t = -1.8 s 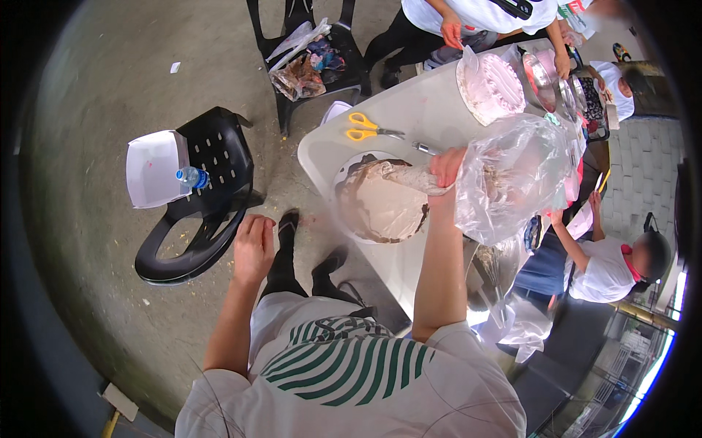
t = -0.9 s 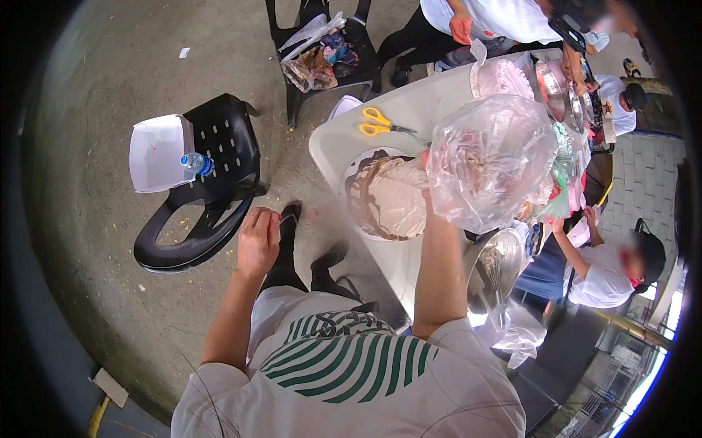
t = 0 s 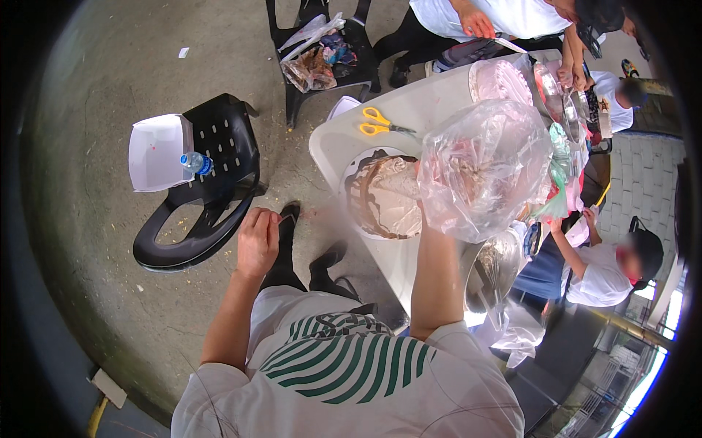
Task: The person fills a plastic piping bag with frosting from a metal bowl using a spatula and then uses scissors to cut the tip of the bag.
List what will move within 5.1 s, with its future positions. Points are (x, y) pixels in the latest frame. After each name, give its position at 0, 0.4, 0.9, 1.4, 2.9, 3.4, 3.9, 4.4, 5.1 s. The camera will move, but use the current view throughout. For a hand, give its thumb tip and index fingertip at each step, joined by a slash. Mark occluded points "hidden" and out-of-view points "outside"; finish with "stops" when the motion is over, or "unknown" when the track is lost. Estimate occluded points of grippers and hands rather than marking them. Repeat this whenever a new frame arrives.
clear piping bag of beige frosting: (458, 175) (462, 172) (463, 179) (487, 211) (458, 202) (457, 197) (459, 206) (480, 226) (494, 201)
left hand: (274, 216)/(273, 220) (274, 217)/(273, 222) (274, 217)/(274, 222) (263, 214)/(262, 216) (235, 206)/(237, 209) (235, 207)/(237, 209) (236, 205)/(238, 208) (268, 200)/(267, 192) (519, 213)/(532, 201)
right hand: (465, 173)/(458, 149) (471, 166)/(462, 147) (478, 168)/(465, 159) (508, 191)/(489, 195) (470, 203)/(463, 183) (468, 189)/(460, 172) (469, 198)/(461, 185) (503, 205)/(490, 206) (455, 190)/(449, 176)

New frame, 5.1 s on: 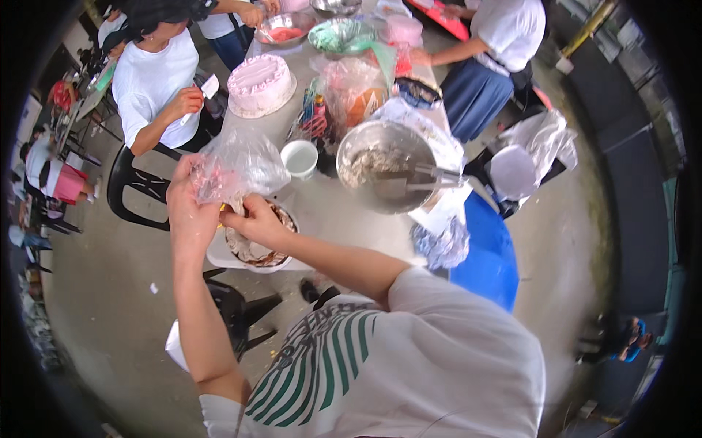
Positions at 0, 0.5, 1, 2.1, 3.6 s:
clear piping bag of beige frosting: (234, 186) (274, 171) (266, 194) (257, 198) (258, 191)
left hand: (223, 182)/(221, 164) (182, 252)/(164, 242) (217, 329)/(218, 333) stops
right hand: (222, 213)/(222, 207) (254, 173)/(249, 196) (255, 181)/(261, 210) (243, 183)/(256, 214) (244, 186)/(257, 217)

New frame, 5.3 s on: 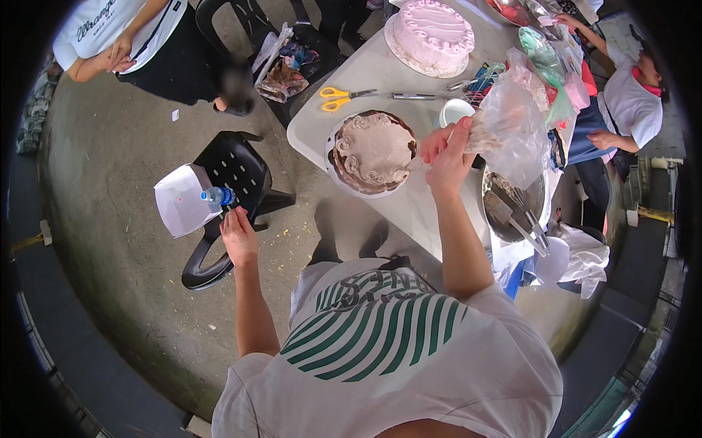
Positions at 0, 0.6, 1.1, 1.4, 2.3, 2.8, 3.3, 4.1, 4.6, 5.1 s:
clear piping bag of beige frosting: (476, 139) (467, 133) (486, 144) (495, 143) (483, 121) (487, 132) (486, 127) (493, 127) (479, 107) (468, 96)
right hand: (468, 120)/(446, 148) (460, 118)/(438, 146) (486, 121)/(459, 144) (498, 117)/(471, 137) (475, 102)/(452, 125) (479, 111)/(457, 138) (476, 106)/(457, 127) (491, 101)/(470, 117) (474, 84)/(453, 105) (461, 73)/(440, 98)

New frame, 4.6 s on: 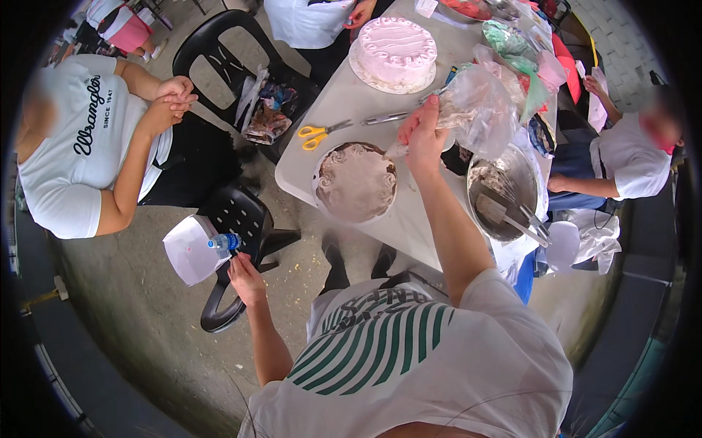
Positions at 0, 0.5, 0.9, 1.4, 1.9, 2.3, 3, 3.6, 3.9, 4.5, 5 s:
clear piping bag of beige frosting: (445, 118) (432, 110) (436, 113) (429, 113) (437, 115) (470, 137) (575, 256) (567, 276) (569, 260) (512, 180) (461, 167)
left hand: (241, 255)/(245, 260) (241, 256)/(246, 260) (242, 256)/(246, 260) (241, 256)/(246, 260) (241, 256)/(246, 260) (241, 255)/(241, 253) (345, 201)/(348, 197) (444, 200)/(439, 180) (443, 202)/(434, 183) (490, 189)/(490, 169) (464, 159)/(465, 149)
right hand: (435, 97)/(419, 122) (420, 90)/(405, 119) (425, 94)/(411, 121) (413, 96)/(399, 121) (423, 97)/(406, 123) (468, 109)/(452, 126) (603, 259)/(588, 266) (585, 280)/(576, 284) (591, 266)/(582, 270) (500, 185)/(497, 178) (503, 213)/(515, 192)

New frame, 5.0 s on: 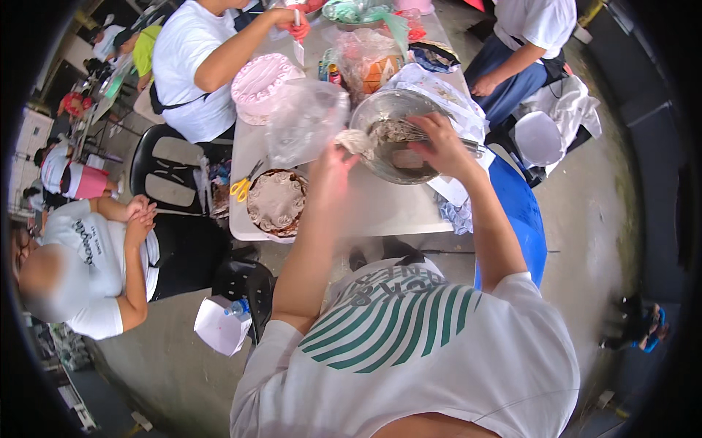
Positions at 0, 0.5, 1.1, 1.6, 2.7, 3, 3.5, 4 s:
clear piping bag of beige frosting: (342, 138) (285, 156) (299, 166) (295, 177) (280, 180) (284, 184) (307, 156) (349, 115)
clear piping bag of dark chocolate frosting: (348, 108) (348, 108) (348, 108) (348, 108) (348, 108) (353, 81) (357, 35) outside
left hand: (334, 131)/(340, 121) (259, 150)/(273, 133) (276, 163)/(285, 148) (283, 175)/(292, 158) (263, 184)/(278, 166) (267, 187)/(279, 167) (301, 150)/(318, 143) (368, 114)/(365, 108)
right hand: (412, 148)/(411, 122) (442, 139)/(441, 128) (435, 114)/(434, 106) (369, 72)/(378, 69) (358, 76)/(358, 81) (351, 76)/(351, 77) (359, 43)/(355, 43) outside

